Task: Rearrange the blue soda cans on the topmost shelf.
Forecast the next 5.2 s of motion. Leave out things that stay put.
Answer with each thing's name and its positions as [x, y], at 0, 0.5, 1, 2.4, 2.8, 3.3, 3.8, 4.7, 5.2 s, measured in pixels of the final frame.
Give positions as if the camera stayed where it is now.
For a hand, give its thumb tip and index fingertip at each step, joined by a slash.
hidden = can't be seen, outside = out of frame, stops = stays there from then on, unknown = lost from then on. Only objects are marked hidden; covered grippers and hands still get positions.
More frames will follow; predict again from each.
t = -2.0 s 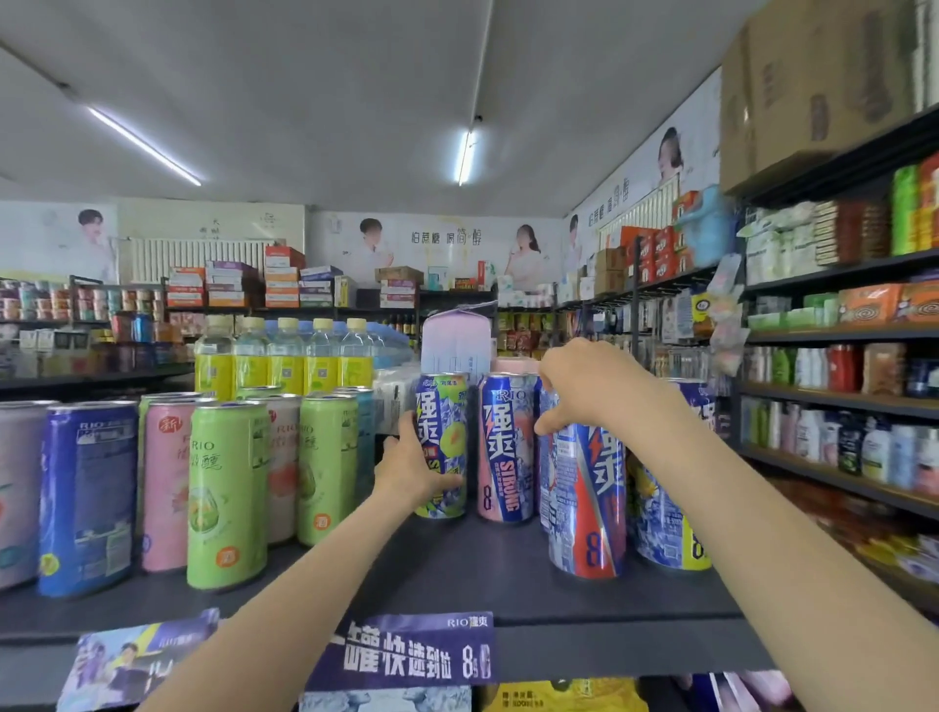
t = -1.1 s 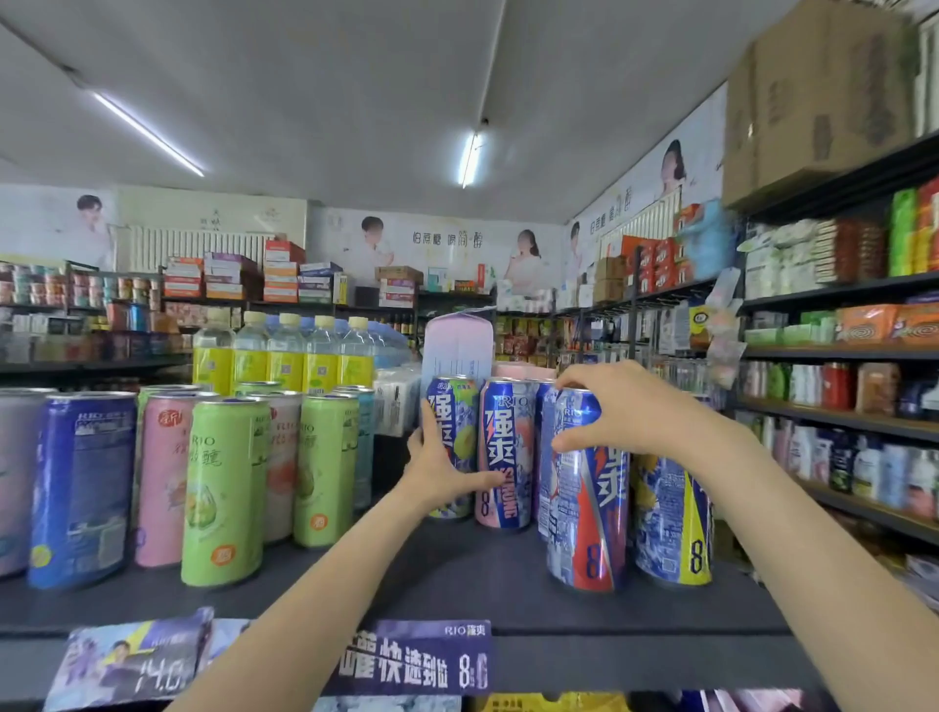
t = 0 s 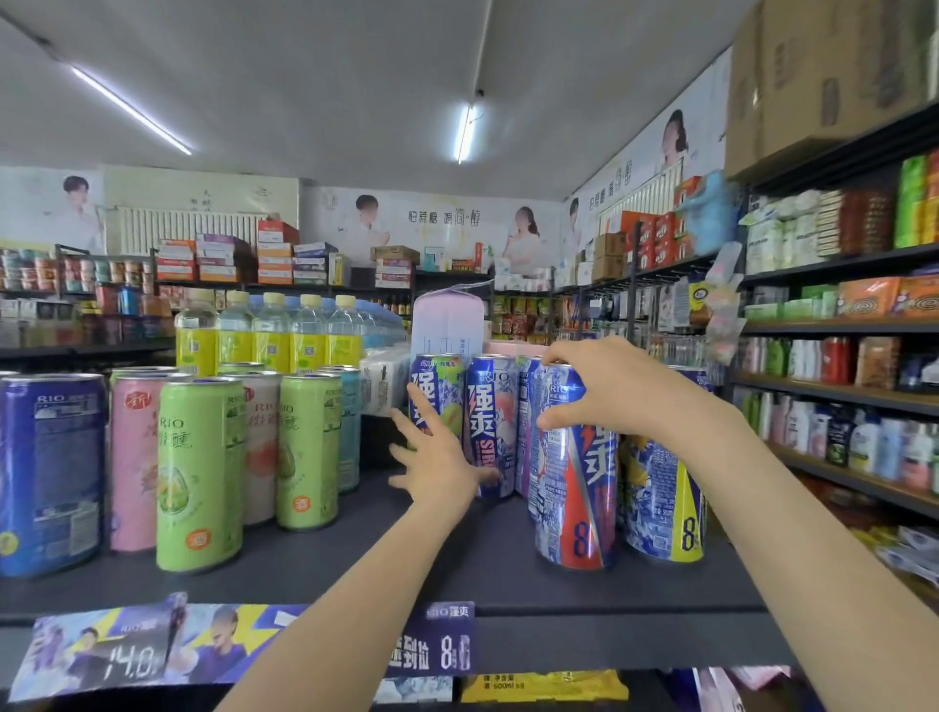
blue and red tall can: [577, 470] [565, 466] [423, 443] [431, 437] [430, 441] [429, 435] stops
blue and yellow tall can: hidden hidden [559, 433] [490, 442] stops
blue and yellow tall can: [665, 477] [665, 477] [665, 477] [665, 477] [665, 477] [620, 468] [559, 445] stops
left hand: [499, 470]/[404, 385] [448, 472]/[398, 387] [432, 510]/[412, 434] [448, 494]/[402, 430] [457, 488]/[388, 384] [464, 498]/[434, 385] [456, 495]/[433, 390] [473, 505]/[436, 388] [500, 500]/[438, 388]
right hand: [527, 413]/[531, 347] [512, 411]/[510, 349] [384, 395]/[389, 346] [461, 416]/[473, 347] [548, 371]/[558, 321] [579, 407]/[576, 349] [518, 404]/[544, 360] [581, 411]/[662, 336] [558, 484]/[660, 407]

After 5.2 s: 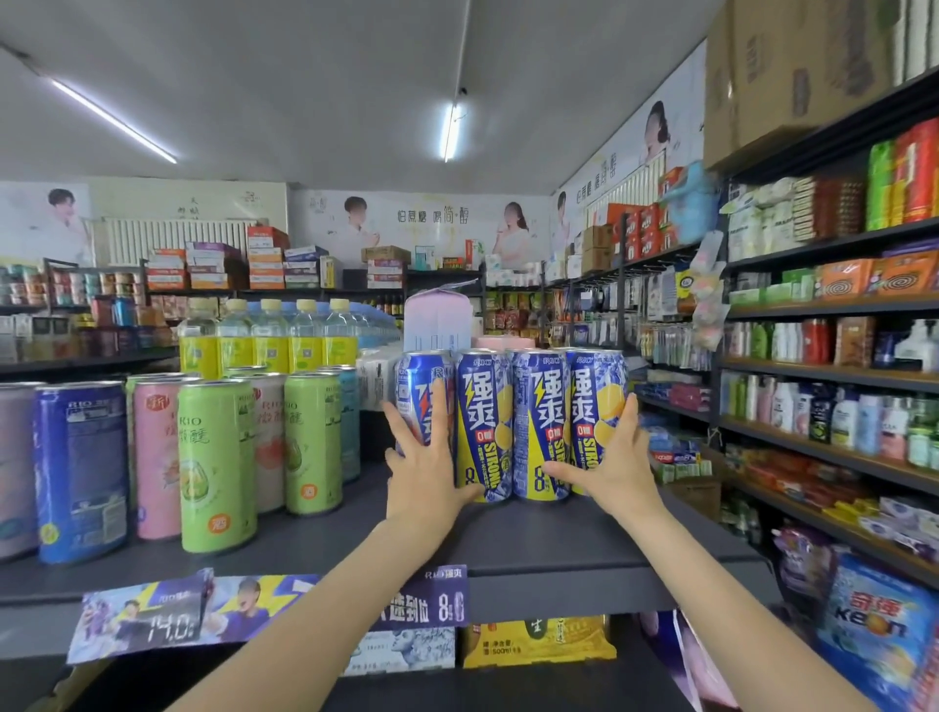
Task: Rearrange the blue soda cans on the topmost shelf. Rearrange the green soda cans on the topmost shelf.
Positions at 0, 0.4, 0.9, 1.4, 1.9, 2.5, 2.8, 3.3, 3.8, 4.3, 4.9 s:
blue and red tall can: [425, 421] [427, 421] [330, 406] stops
green RIO can: [217, 465] [217, 465] [217, 465] [217, 465] [217, 465] [217, 465] [209, 464] [378, 461] [378, 453] stops
green RIO can: [312, 443] [312, 443] [312, 443] [312, 443] [303, 436] [277, 439] [157, 438] stops
blue RIO can: [82, 470] [82, 470] [82, 470] [82, 470] [82, 470] [82, 470] [82, 470] [101, 471] [103, 482] stops
left hand: [490, 479]/[428, 380] [486, 480]/[431, 375] [417, 449]/[400, 372] [203, 440]/[209, 364] [213, 463]/[202, 372] [222, 462]/[219, 368] [143, 420]/[174, 373] [191, 405]/[213, 358] [175, 421]/[179, 354] [181, 415]/[178, 353] [180, 413]/[176, 351]
right hand: [541, 462]/[632, 388] [544, 461]/[631, 388] [543, 437]/[591, 369] [261, 480]/[310, 373] [297, 460]/[348, 415] [306, 439]/[360, 395] [164, 468]/[244, 362] [352, 460]/[398, 373] [225, 449]/[239, 341] [243, 459]/[246, 361] [284, 411]/[276, 355]

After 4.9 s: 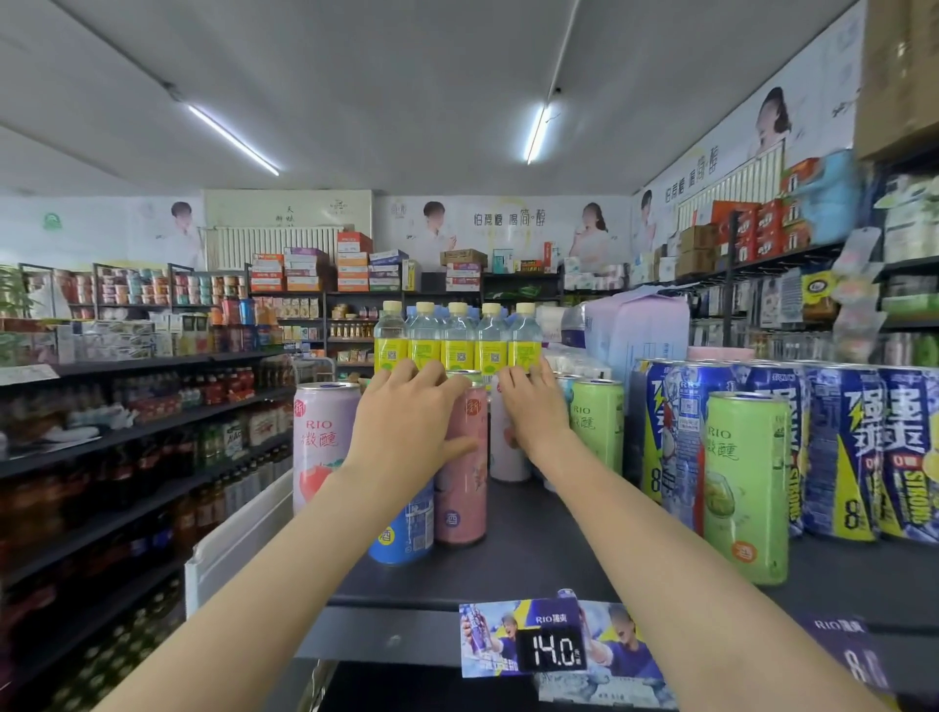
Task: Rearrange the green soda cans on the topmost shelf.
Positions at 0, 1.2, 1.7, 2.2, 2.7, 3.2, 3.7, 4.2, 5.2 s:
green RIO can: [596, 433] [521, 444] [513, 440] [514, 438] [491, 435] stops
pale pink RIO can: [509, 435] hidden hidden hidden [530, 438] [530, 438] hidden hidden hidden
teal RIO can: [565, 404] [565, 404] [565, 404] [565, 404] [565, 404] [569, 440] [525, 437] [519, 436] [515, 445]
left hand: [490, 422]/[475, 358] [487, 444]/[474, 358] [488, 446]/[473, 361] [489, 444]/[474, 361] [464, 481]/[445, 394] [488, 449]/[474, 362] [488, 445]/[471, 362] [491, 444]/[474, 360] [441, 436]/[412, 372]
right hand: [513, 420]/[505, 362] [497, 439]/[503, 374] [512, 447]/[515, 378] [506, 438]/[513, 374] [463, 417]/[479, 379] [545, 385]/[549, 354] [516, 414]/[522, 378] [508, 413]/[519, 381] [464, 448]/[472, 383]

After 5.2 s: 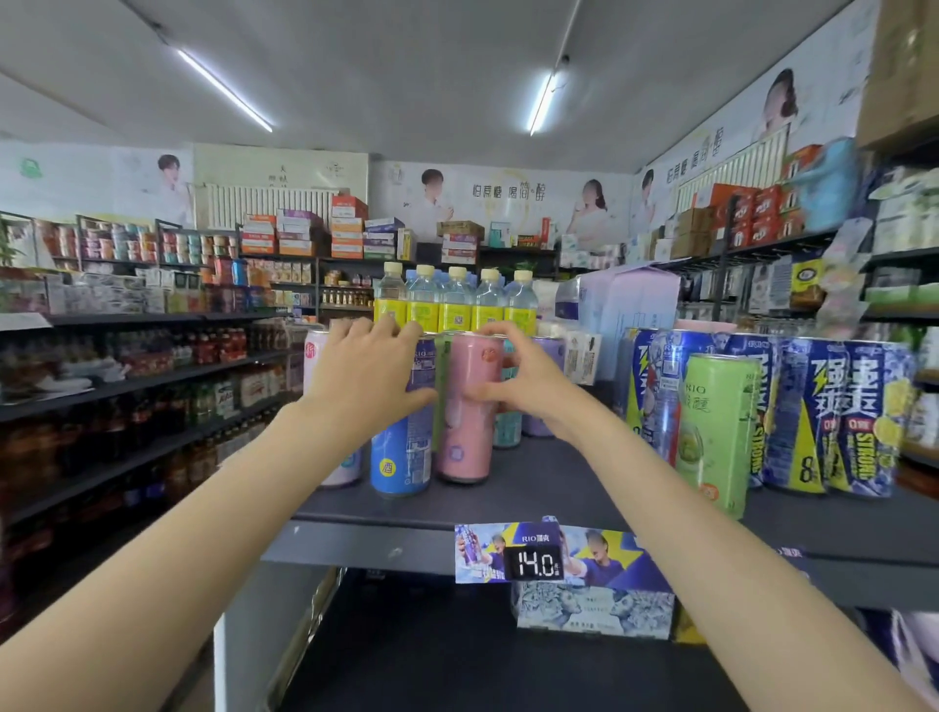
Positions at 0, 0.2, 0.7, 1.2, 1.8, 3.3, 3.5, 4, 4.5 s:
green RIO can: hidden hidden [418, 387] [418, 387] [418, 387] [419, 393] [417, 390] [485, 400] [462, 397]
blue RIO can: [402, 418] [413, 419] [485, 404] [488, 403] [485, 403] [547, 403] [552, 402] [554, 404] [563, 402]
deep pink RIO can: [468, 408] [553, 388] [558, 394] [554, 393] [547, 394] hidden [528, 394] stops
left hand: [442, 381]/[416, 322] [456, 389]/[442, 324] [515, 374]/[497, 323] [507, 425]/[474, 323] [505, 427]/[454, 331] [458, 362]/[432, 300] [443, 390]/[380, 335] [506, 417]/[457, 357] [480, 420]/[433, 356]
right hand: [462, 394]/[472, 335] [536, 378]/[552, 323] [543, 387]/[575, 340] [542, 424]/[572, 371] [532, 426]/[559, 383] [529, 388]/[548, 339] [537, 388]/[552, 337] [535, 387]/[561, 329] [542, 388]/[570, 333]

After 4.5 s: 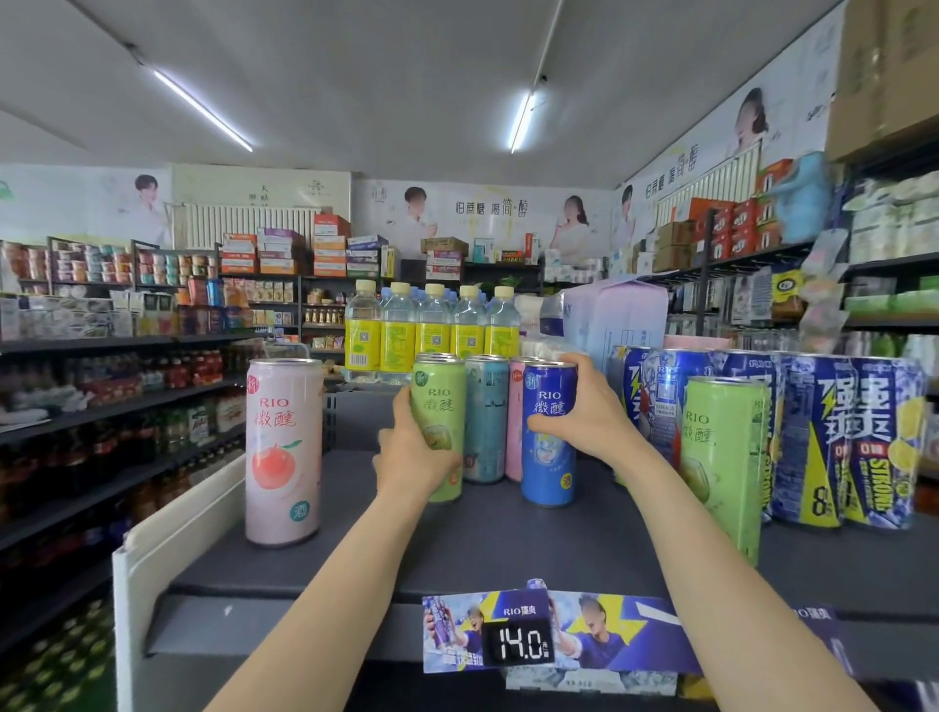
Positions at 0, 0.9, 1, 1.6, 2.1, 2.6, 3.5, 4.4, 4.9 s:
green RIO can: [437, 430] [383, 423] [379, 422] [384, 427] [425, 429] stops
left hand: [458, 455]/[405, 384] [395, 448]/[350, 381] [391, 449]/[345, 383] [397, 448]/[351, 381] [444, 459]/[396, 382] [435, 456]/[394, 379] [438, 456]/[391, 378] [442, 447]/[397, 358] [440, 445]/[398, 359]
right hand: [526, 418]/[555, 356] [452, 387]/[436, 327] [451, 401]/[417, 338] [437, 402]/[409, 346] [466, 366]/[430, 356] [444, 349]/[441, 356] [525, 415]/[561, 353] [541, 450]/[584, 381] [540, 447]/[576, 382]

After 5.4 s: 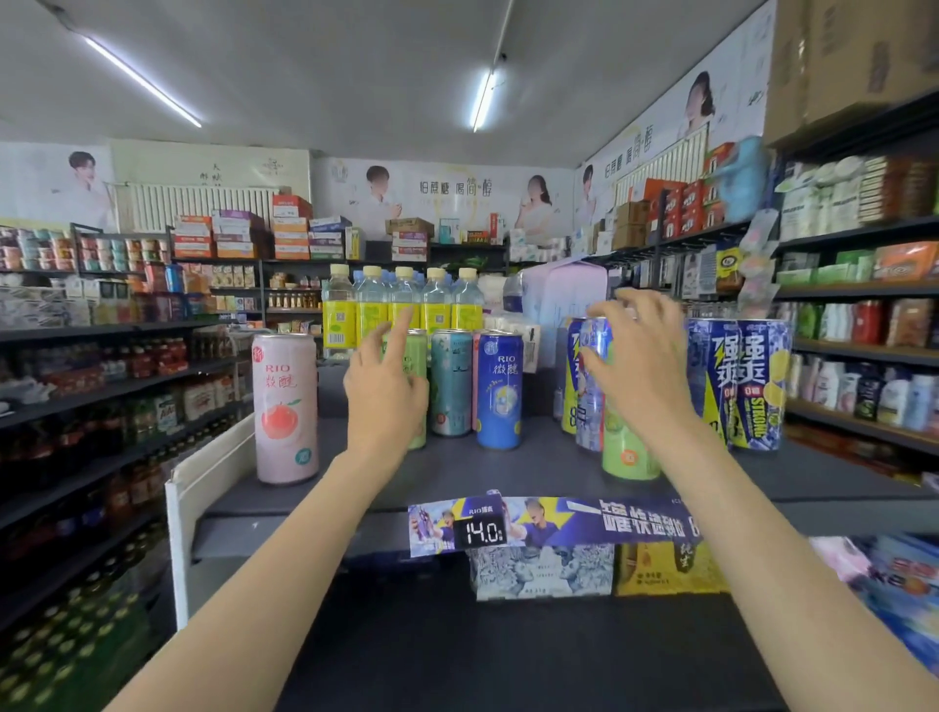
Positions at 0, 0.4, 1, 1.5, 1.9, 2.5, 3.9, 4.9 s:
green RIO can: [631, 411] [539, 395] [416, 404] [350, 391] [353, 390] [357, 389] stops
pale pink peach RIO can: [285, 408] [285, 408] [285, 407] [289, 405] [345, 389] [450, 376] [455, 389] [455, 389]
left hand: [406, 374]/[402, 306] [335, 371]/[340, 305] [310, 429]/[241, 348] [310, 442]/[251, 365] [372, 421]/[309, 347] [363, 375]/[342, 312] [376, 425]/[342, 359] [379, 420]/[340, 359]
right hand: [583, 345]/[593, 308] [502, 359]/[537, 317] [398, 385]/[407, 339] [328, 365]/[349, 329] [378, 306]/[370, 306] [439, 347]/[451, 316] [489, 393]/[503, 350] [468, 395]/[503, 346]

